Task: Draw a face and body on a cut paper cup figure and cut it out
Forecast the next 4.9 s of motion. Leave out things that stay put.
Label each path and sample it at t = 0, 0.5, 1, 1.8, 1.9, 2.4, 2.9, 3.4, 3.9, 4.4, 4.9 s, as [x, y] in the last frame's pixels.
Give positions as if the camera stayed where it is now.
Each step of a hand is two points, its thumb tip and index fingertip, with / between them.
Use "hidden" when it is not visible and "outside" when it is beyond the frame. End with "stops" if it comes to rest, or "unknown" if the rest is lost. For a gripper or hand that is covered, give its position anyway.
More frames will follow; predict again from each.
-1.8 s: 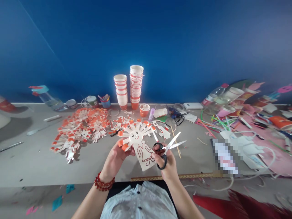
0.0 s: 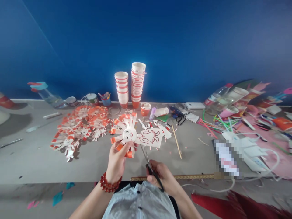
left hand: [132, 141]/[130, 138] [135, 144]/[134, 143] [135, 144]/[135, 141] [135, 144]/[135, 143] [135, 144]/[134, 142] [134, 144]/[134, 143] [135, 145]/[136, 145] [135, 144]/[135, 143] [133, 142]/[134, 146] [135, 144]/[133, 141] [135, 143]/[133, 141]
right hand: [147, 178]/[150, 177] [146, 167]/[147, 169] [145, 165]/[148, 169] [143, 166]/[149, 170] [143, 166]/[150, 170] [143, 165]/[150, 171] [145, 166]/[149, 172] [143, 166]/[150, 170] [151, 172]/[152, 183] [151, 172]/[156, 182] [152, 171]/[157, 183]

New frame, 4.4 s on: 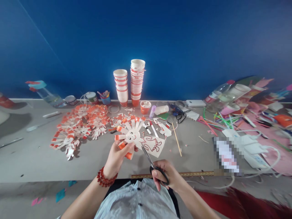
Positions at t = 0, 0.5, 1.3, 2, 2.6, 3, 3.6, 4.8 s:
left hand: [134, 142]/[132, 140] [134, 142]/[133, 140] [136, 142]/[134, 143] [137, 142]/[135, 143] [137, 142]/[136, 148] stops
right hand: [151, 170]/[156, 180] [151, 169]/[157, 180] [150, 171]/[157, 180] [150, 169]/[158, 176] [156, 172]/[161, 186] [153, 170]/[160, 182] [152, 170]/[160, 178] [150, 175]/[165, 174]

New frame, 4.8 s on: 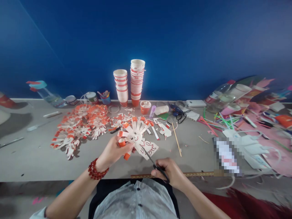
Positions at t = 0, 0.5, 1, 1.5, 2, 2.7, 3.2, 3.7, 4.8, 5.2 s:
black-handled scissors: [155, 165] [153, 167] [146, 166] [148, 161] [148, 163] [150, 164] stops
left hand: [135, 143]/[135, 149] [133, 141]/[134, 139] [131, 143]/[129, 142] [126, 145]/[128, 142] [135, 145]/[131, 142] [138, 148]/[136, 141] [139, 148]/[138, 141] [139, 148]/[137, 143] [140, 150]/[138, 145] [139, 150]/[141, 149]
right hand: [149, 175]/[164, 174] [149, 177]/[149, 177] [139, 173]/[149, 176] [142, 164]/[155, 169] [145, 169]/[149, 172] [144, 168]/[147, 171] [144, 168]/[147, 171] [144, 166]/[150, 170] [143, 167]/[153, 170] [143, 166]/[154, 169]

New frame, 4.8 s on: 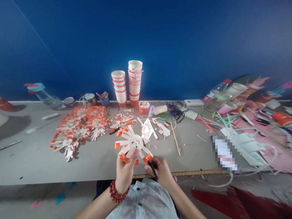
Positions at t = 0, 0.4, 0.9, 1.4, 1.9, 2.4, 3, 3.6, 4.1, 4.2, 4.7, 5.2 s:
black-handled scissors: [150, 162] [150, 161] [150, 159] [151, 160] [151, 159] [151, 161] [151, 159] [151, 160] [151, 160] [151, 160] [156, 161] [164, 150]
left hand: [138, 150]/[137, 145] [138, 149]/[139, 149] [139, 149]/[139, 147] [137, 149]/[138, 147] [139, 149]/[139, 148] [138, 149]/[137, 146] [138, 148]/[136, 144] [138, 149]/[136, 145] [138, 149]/[137, 146] [138, 149]/[137, 146] [132, 144]/[130, 141] [138, 149]/[136, 149]
right hand: [142, 167]/[152, 170] [142, 166]/[153, 169] [143, 166]/[151, 169] [144, 166]/[148, 169] [143, 165]/[151, 169] [142, 165]/[149, 169] [143, 163]/[151, 168] [143, 163]/[149, 166] [142, 164]/[148, 166] [141, 163]/[148, 166] [152, 168]/[153, 170] [150, 145]/[154, 143]

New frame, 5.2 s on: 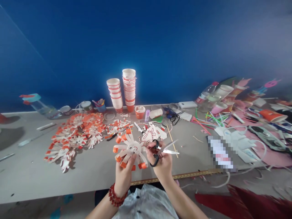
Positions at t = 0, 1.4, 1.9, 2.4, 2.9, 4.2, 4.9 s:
orange-and-white paper cup figure with drawn face and body: [137, 145] [132, 141] [139, 147] [140, 147] [138, 144] [138, 146] [138, 147]
black-handled scissors: [159, 153] [151, 167] [152, 164] [152, 163] [152, 163] [161, 169] [162, 168]
left hand: [135, 153]/[133, 154] [128, 146]/[128, 143] [136, 152]/[135, 149] [137, 152]/[137, 149] [135, 148]/[133, 146] [134, 149]/[135, 147] [135, 149]/[138, 148]
right hand: [146, 148]/[150, 146] [151, 174]/[151, 182] [151, 167]/[149, 173] [151, 166]/[150, 171] [149, 170]/[153, 174] [156, 179]/[166, 181] [158, 176]/[171, 179]

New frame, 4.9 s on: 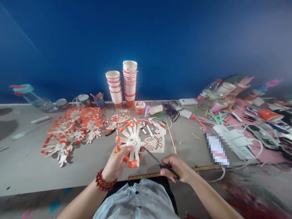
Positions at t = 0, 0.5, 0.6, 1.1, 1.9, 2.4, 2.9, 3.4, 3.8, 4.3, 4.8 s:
orange-and-white paper cup figure with drawn face and body: [138, 144] [140, 145] [140, 145] [140, 144] [140, 145] [136, 141] [144, 153] [144, 156] [151, 168] [143, 158] [141, 155]
black-handled scissors: [162, 164] [164, 164] [164, 164] [164, 163] [164, 164] [164, 159] [170, 139] [164, 139] [166, 143] [162, 147] [161, 156]
left hand: [135, 145]/[138, 145] [136, 146]/[140, 145] [137, 146]/[140, 146] [136, 146]/[140, 145] [137, 147]/[137, 146] [131, 146]/[131, 143] [105, 157]/[131, 140] [142, 155]/[141, 159] [150, 167]/[149, 168] [141, 152]/[143, 151] [137, 151]/[138, 149]
right hand: [158, 172]/[170, 175] [161, 174]/[176, 175] [161, 174]/[175, 175] [160, 169]/[170, 173] [162, 173]/[174, 173] [162, 168]/[156, 163] [155, 143]/[159, 142] [150, 147]/[155, 145] [152, 147]/[155, 144] [154, 150]/[158, 151] [169, 158]/[171, 161]

